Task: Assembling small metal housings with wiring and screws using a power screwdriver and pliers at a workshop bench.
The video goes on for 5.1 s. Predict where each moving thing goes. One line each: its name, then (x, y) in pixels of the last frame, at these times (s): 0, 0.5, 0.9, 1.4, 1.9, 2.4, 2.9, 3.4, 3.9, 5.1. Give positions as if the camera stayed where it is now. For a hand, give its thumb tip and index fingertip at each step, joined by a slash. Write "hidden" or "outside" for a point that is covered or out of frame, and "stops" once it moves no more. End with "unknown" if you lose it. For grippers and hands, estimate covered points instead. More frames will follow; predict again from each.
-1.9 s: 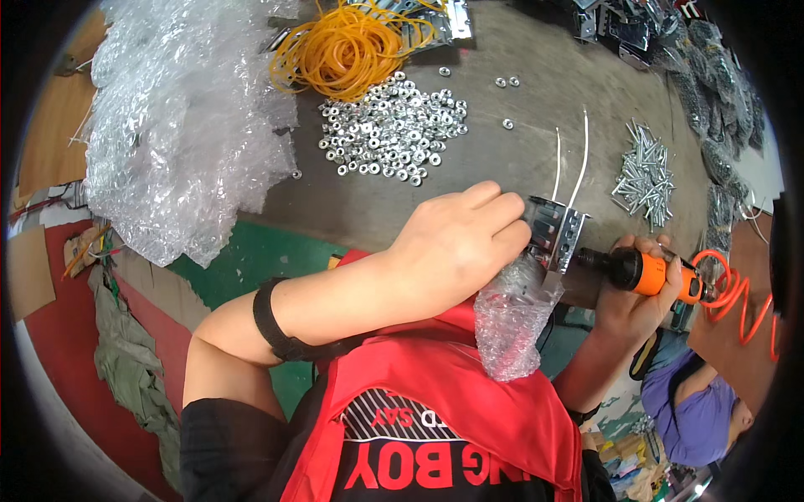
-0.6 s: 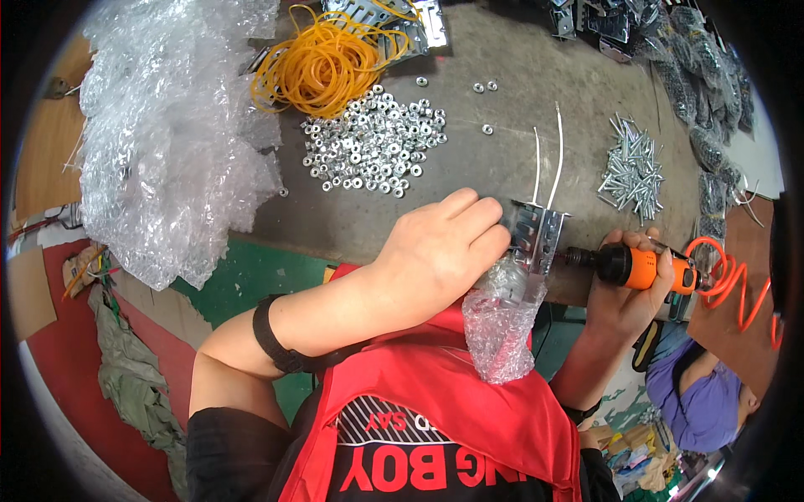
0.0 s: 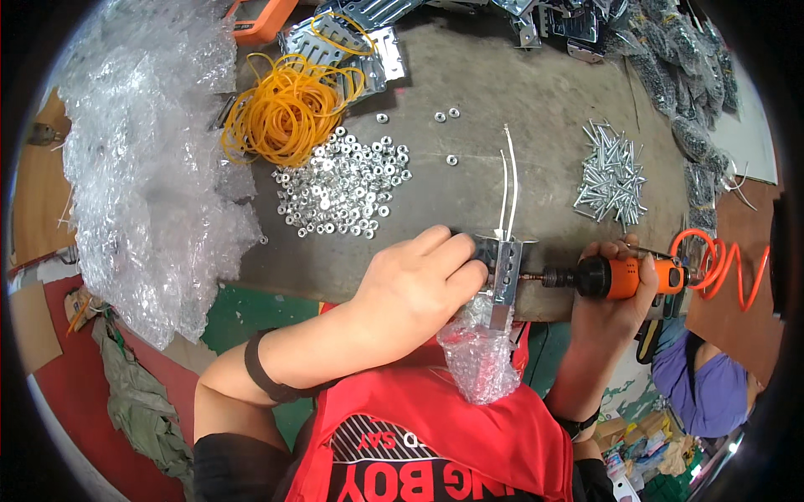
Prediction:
orange power screwdriver: (618, 277) (610, 284) (605, 287) (605, 292) (604, 293) (607, 293) (602, 269) (675, 233) (683, 253) (683, 253)
bubble-wrapped wired element with metal housing: (490, 316) (473, 318) (466, 317) (465, 320) (466, 318) (473, 321) (467, 322) (427, 303) (362, 205) (158, 285)
left hand: (452, 289)/(464, 276) (436, 286)/(450, 276) (426, 286)/(452, 268) (420, 296)/(446, 274) (428, 301)/(449, 283) (436, 295)/(453, 281) (439, 333)/(454, 225) (421, 290)/(426, 207) (524, 345)/(607, 303) (270, 361)/(284, 248)
right hand: (649, 260)/(633, 235) (647, 261)/(627, 244) (648, 264)/(624, 247) (644, 268)/(624, 253) (648, 270)/(625, 254) (649, 271)/(628, 251) (638, 250)/(620, 233) (671, 260)/(698, 235) (485, 359)/(491, 298) (340, 96)/(351, 71)

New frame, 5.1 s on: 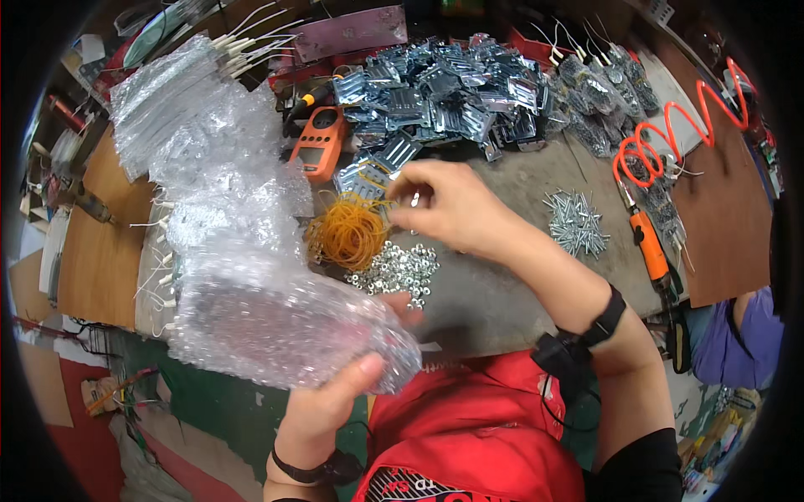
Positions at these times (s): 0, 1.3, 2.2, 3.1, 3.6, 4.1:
bubble-wrapped wired element with metal housing: (295, 321) (349, 307) (345, 264) (276, 283) (445, 215) (112, 297)
left hand: (381, 361)/(382, 301) (390, 359)/(367, 313) (390, 316)/(373, 274) (329, 315)/(339, 261) (340, 441)/(250, 439) (131, 299)/(103, 299)
right hand: (394, 218)/(396, 202) (444, 122)/(435, 109) (481, 180)/(465, 158) (584, 297)/(466, 170) (466, 315)/(452, 270) (239, 281)/(222, 256)

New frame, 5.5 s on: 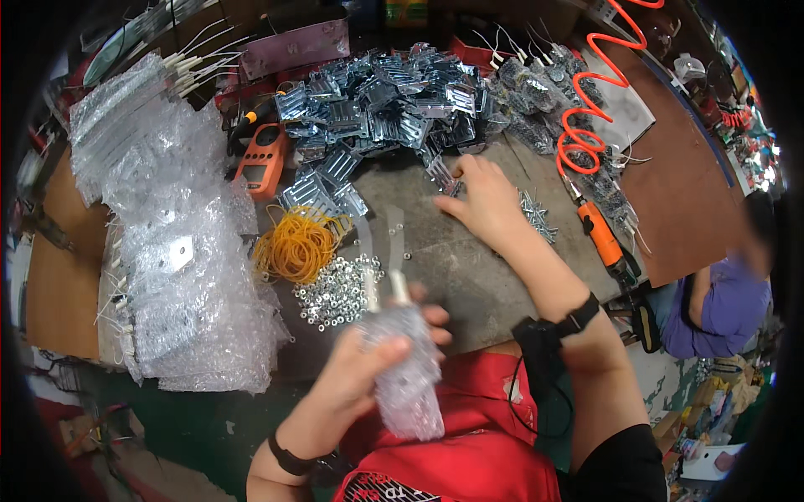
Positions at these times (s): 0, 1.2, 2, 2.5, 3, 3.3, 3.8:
bubble-wrapped element with white wires: (402, 364) (448, 364) (434, 327) (448, 329) (449, 327) (457, 326) (459, 334)
ribbed metal bracket: (445, 178) (465, 298) (429, 262) (446, 266) (448, 266) (455, 267) (453, 262)
long silver screw: hidden hidden (524, 256) (513, 263) (498, 273) (475, 284) hidden
left hand: (411, 343)/(419, 298) (447, 318)/(470, 325) (400, 268)/(442, 281) (422, 274)/(461, 285) (429, 279)/(459, 286) (440, 282)/(463, 289) (468, 307)/(470, 289)
right hand: (440, 200)/(456, 175) (467, 309)/(468, 252) (533, 263)/(534, 257) (520, 253)/(518, 247) (515, 273)/(510, 268) (496, 293)/(491, 284) (480, 280)/(470, 267)

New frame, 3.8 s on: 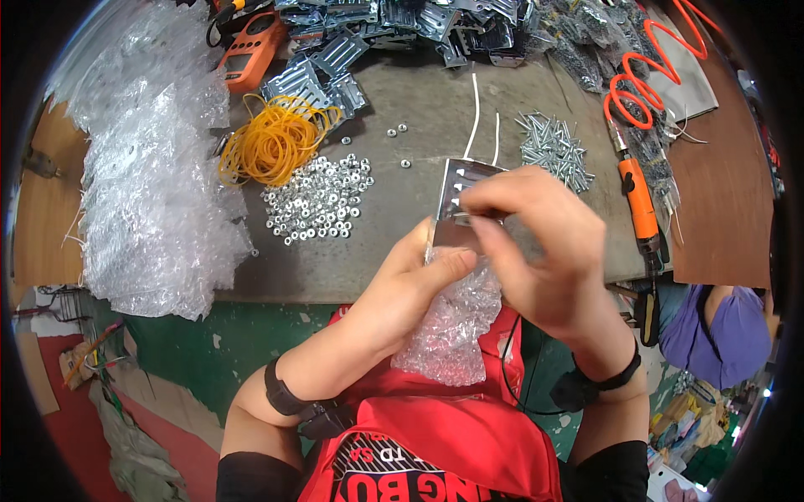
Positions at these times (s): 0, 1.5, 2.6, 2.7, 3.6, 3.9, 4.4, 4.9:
bubble-wrapped element with white wires: (455, 282) (483, 276) (493, 267) (493, 267) (486, 262) (486, 265) (485, 263) (485, 258)
ribbed metal bracket: (462, 188) (499, 197) (509, 190) (510, 190) (504, 184) stops
left hand: (472, 252)/(478, 227) (662, 154)/(670, 127) (452, 188)/(463, 161) (452, 184)/(463, 159) (455, 180)/(464, 158) (463, 184)/(474, 155) (471, 172)/(469, 154) (462, 165)/(467, 152)
right hand: (494, 219)/(485, 198) (486, 270)/(513, 197) (502, 270)/(515, 197) (502, 269)/(516, 196) (483, 290)/(519, 197) (481, 289)/(517, 196) (489, 282)/(521, 195) (484, 271)/(520, 194)

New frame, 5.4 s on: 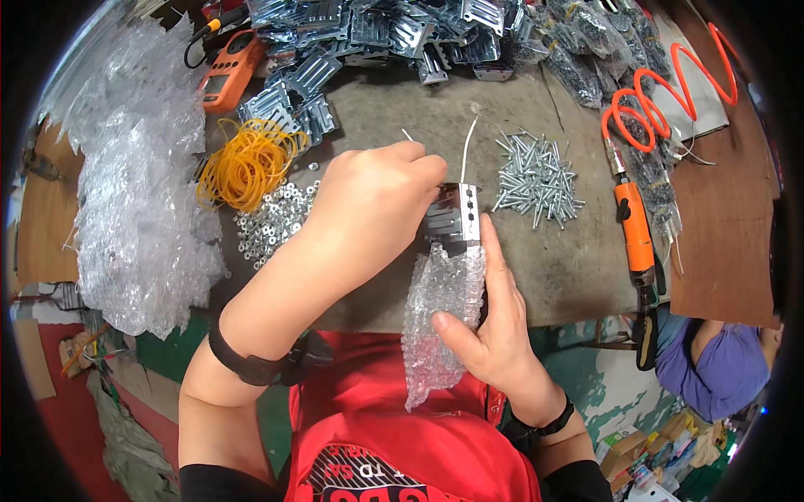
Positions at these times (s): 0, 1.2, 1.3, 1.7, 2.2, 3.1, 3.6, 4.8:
bubble-wrapped element with white wires: (447, 294) (448, 292) (453, 294) (445, 295) (447, 297) (437, 302) (439, 304) (398, 298)
ribbed metal bracket: (470, 213) (481, 213) (489, 214) (468, 218) (471, 217) (457, 226) (470, 228) (386, 230)
ribbed metal bracket: (443, 213) (457, 213) (468, 218) (444, 220) (449, 218) (435, 222) (442, 228) hidden
left hand: (427, 190)/(429, 180) (436, 192)/(436, 189) (443, 195)/(448, 189) (425, 195)/(434, 190) (425, 198)/(436, 185) (410, 268)/(425, 227) (409, 208)/(419, 194) (386, 292)/(368, 237)
right hand: (437, 313)/(488, 221) (452, 304)/(494, 227) (453, 304)/(497, 226) (444, 313)/(482, 228) (447, 313)/(481, 229) (434, 321)/(478, 236) (434, 329)/(478, 239) (571, 260)/(598, 221)

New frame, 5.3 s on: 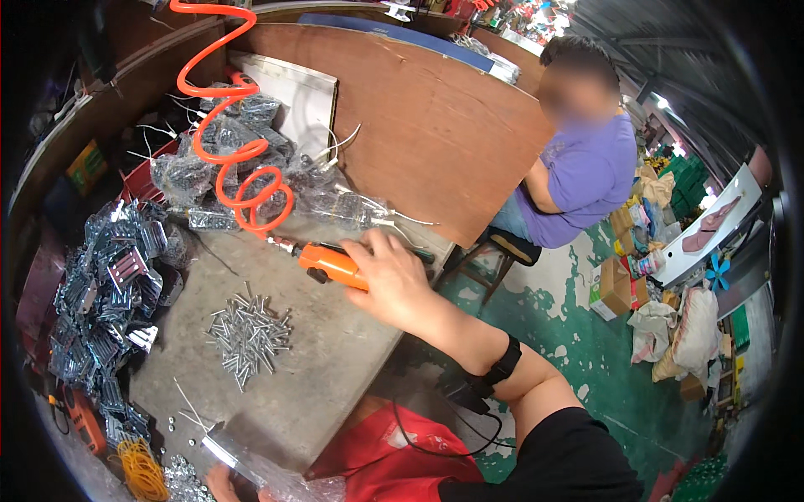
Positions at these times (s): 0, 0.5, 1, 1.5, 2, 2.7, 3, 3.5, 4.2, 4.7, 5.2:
orange power screwdriver: (342, 266) (338, 267) (340, 271) (326, 282) (316, 360) stops
bubble-wrapped element with white wires: (270, 474) (273, 476) (274, 476) (282, 492) (282, 475) stops
ribbed metal bracket: (221, 449) (222, 449) (222, 447) (223, 459) (234, 440) stops
left hand: (265, 484)/(224, 464) (262, 481)/(224, 462) (262, 478)/(225, 461) (259, 487)/(227, 466) (288, 479)/(236, 458) (289, 478)/(237, 456) (291, 477)/(240, 456) (288, 475)/(236, 455) (211, 486)/(185, 464) (201, 492)/(178, 468) (198, 491)/(173, 467)
right hand: (353, 291)/(349, 243) (349, 289)/(339, 244) (353, 296)/(348, 247) (339, 308)/(325, 266) (316, 340)/(287, 323) (317, 338)/(293, 324) (315, 330)/(293, 326) (312, 336)/(279, 316) (318, 325)/(285, 314) stops

